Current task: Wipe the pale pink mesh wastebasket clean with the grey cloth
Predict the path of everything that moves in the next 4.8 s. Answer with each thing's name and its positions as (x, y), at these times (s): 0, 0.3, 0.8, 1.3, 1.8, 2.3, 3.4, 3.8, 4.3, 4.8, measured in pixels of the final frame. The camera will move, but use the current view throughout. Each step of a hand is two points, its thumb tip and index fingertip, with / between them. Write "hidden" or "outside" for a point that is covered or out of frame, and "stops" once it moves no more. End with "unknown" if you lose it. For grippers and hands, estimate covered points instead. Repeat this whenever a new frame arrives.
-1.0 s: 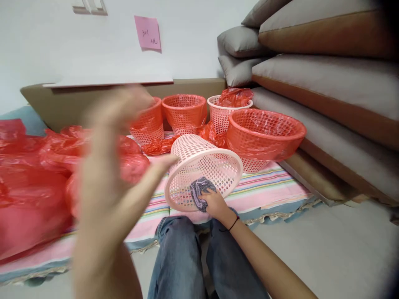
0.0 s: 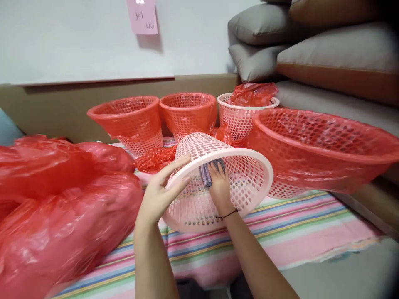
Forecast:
pale pink mesh wastebasket: (213, 181) (219, 177) (220, 177) (218, 176) (219, 175) (208, 175) (219, 167) (218, 168) stops
grey cloth with purple edging: (211, 173) (211, 178) (214, 176) (217, 174) (198, 186) (192, 189) (210, 171) (202, 178) (210, 169) (196, 178)
left hand: (192, 179)/(191, 159) (189, 192)/(190, 172) (189, 191)/(192, 177) (176, 193)/(181, 182) (172, 193)/(177, 178) (169, 176)/(167, 163) (181, 170)/(180, 163) (180, 170)/(179, 163) (174, 172)/(174, 166) (175, 172)/(174, 167)

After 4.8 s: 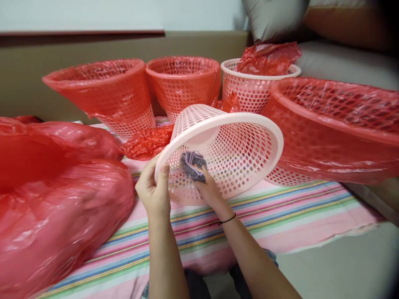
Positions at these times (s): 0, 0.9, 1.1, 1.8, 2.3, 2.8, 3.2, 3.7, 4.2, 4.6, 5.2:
grey cloth with purple edging: (193, 165) (198, 172) (191, 178) (208, 174) (211, 161) (195, 179) (197, 168) (194, 179) (215, 163) (214, 179) (209, 181)
right hand: (191, 177)/(189, 167) (195, 183)/(193, 173) (192, 174)/(189, 173) (203, 192)/(195, 175) (209, 178)/(203, 161) (187, 195)/(182, 175) (201, 187)/(191, 166) (195, 195)/(186, 177) (212, 179)/(204, 161) (208, 179)/(210, 166) (199, 183)/(206, 167)

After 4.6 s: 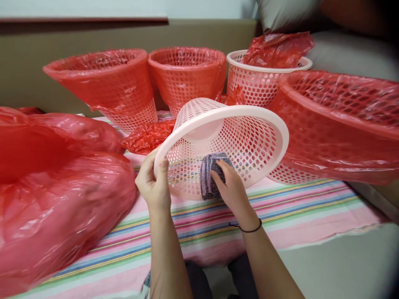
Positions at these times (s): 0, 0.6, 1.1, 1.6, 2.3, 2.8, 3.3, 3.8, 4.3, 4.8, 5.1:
pale pink mesh wastebasket: (220, 149) (221, 149) (220, 149) (219, 149) (221, 149) (221, 148) (221, 146) (212, 147) (210, 146) (222, 151) (224, 150)
grey cloth with purple edging: (215, 174) (210, 176) (214, 176) (214, 176) (216, 176) (216, 176) (197, 182) (216, 164) (220, 162) (219, 171) (217, 176)
left hand: (166, 157)/(166, 150) (171, 157)/(170, 148) (166, 158)/(165, 150) (167, 159)/(167, 151) (169, 159)/(169, 151) (168, 159)/(168, 151) (167, 158)/(167, 151) (153, 163)/(145, 152) (160, 165)/(149, 157) (191, 190)/(187, 171) (177, 173)/(156, 145)
right hand: (209, 175)/(212, 162) (200, 179)/(208, 162) (197, 179)/(205, 164) (199, 177)/(203, 166) (205, 177)/(205, 171) (203, 178)/(208, 167) (191, 179)/(188, 179) (218, 157)/(210, 148) (219, 162)/(219, 146) (216, 170)/(216, 156) (203, 175)/(206, 165)

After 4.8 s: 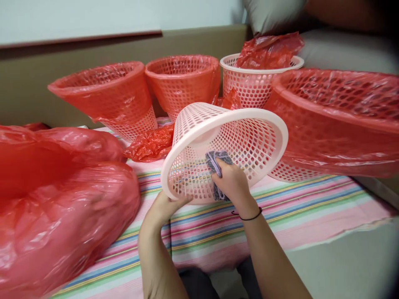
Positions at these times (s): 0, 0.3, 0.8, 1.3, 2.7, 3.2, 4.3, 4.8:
pale pink mesh wastebasket: (222, 153) (223, 153) (227, 152) (228, 151) (230, 150) (230, 150) (221, 152) (221, 150)
grey cloth with purple edging: (220, 173) (219, 178) (219, 178) (220, 178) (229, 173) (212, 179) (215, 164) (208, 161)
left hand: (194, 194)/(189, 175) (178, 178)/(157, 152) (184, 166)/(185, 154) (184, 166)/(188, 156) (187, 165)/(189, 152) (186, 166)/(189, 150) (176, 182)/(184, 155) (179, 181)/(189, 154)
right hand: (217, 173)/(216, 159) (205, 178)/(207, 168) (205, 185)/(209, 168) (204, 184)/(207, 166) (220, 174)/(215, 164) (213, 174)/(204, 164) (213, 164)/(205, 160) unknown

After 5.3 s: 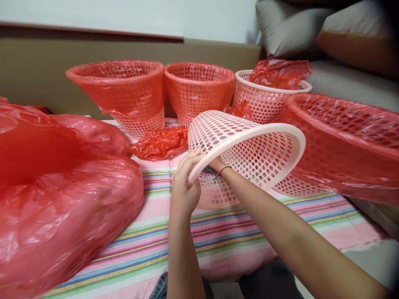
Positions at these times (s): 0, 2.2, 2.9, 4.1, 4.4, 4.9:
pale pink mesh wastebasket: (239, 157) (238, 157) (234, 154) (217, 162) (222, 165) (227, 164)
grey cloth with purple edging: (209, 163) hidden (226, 204) (201, 151) (202, 160) (207, 202)
left hand: (193, 182)/(206, 157) (190, 177)/(198, 157) (191, 176)/(193, 151) (171, 166)/(164, 156) (171, 169)/(173, 160) (178, 168)/(182, 158)

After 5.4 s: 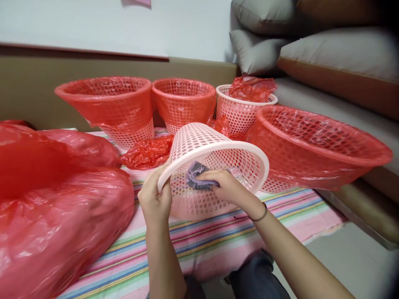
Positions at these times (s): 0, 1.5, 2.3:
pale pink mesh wastebasket: (211, 170) (215, 165) (216, 163)
grey cloth with purple edging: (200, 176) (214, 181) (215, 185)
left hand: (167, 175)/(170, 169) (182, 184)/(171, 168) (195, 198)/(188, 180)
right hand: (213, 188)/(194, 183) (206, 187)/(203, 180) (208, 187)/(204, 177)

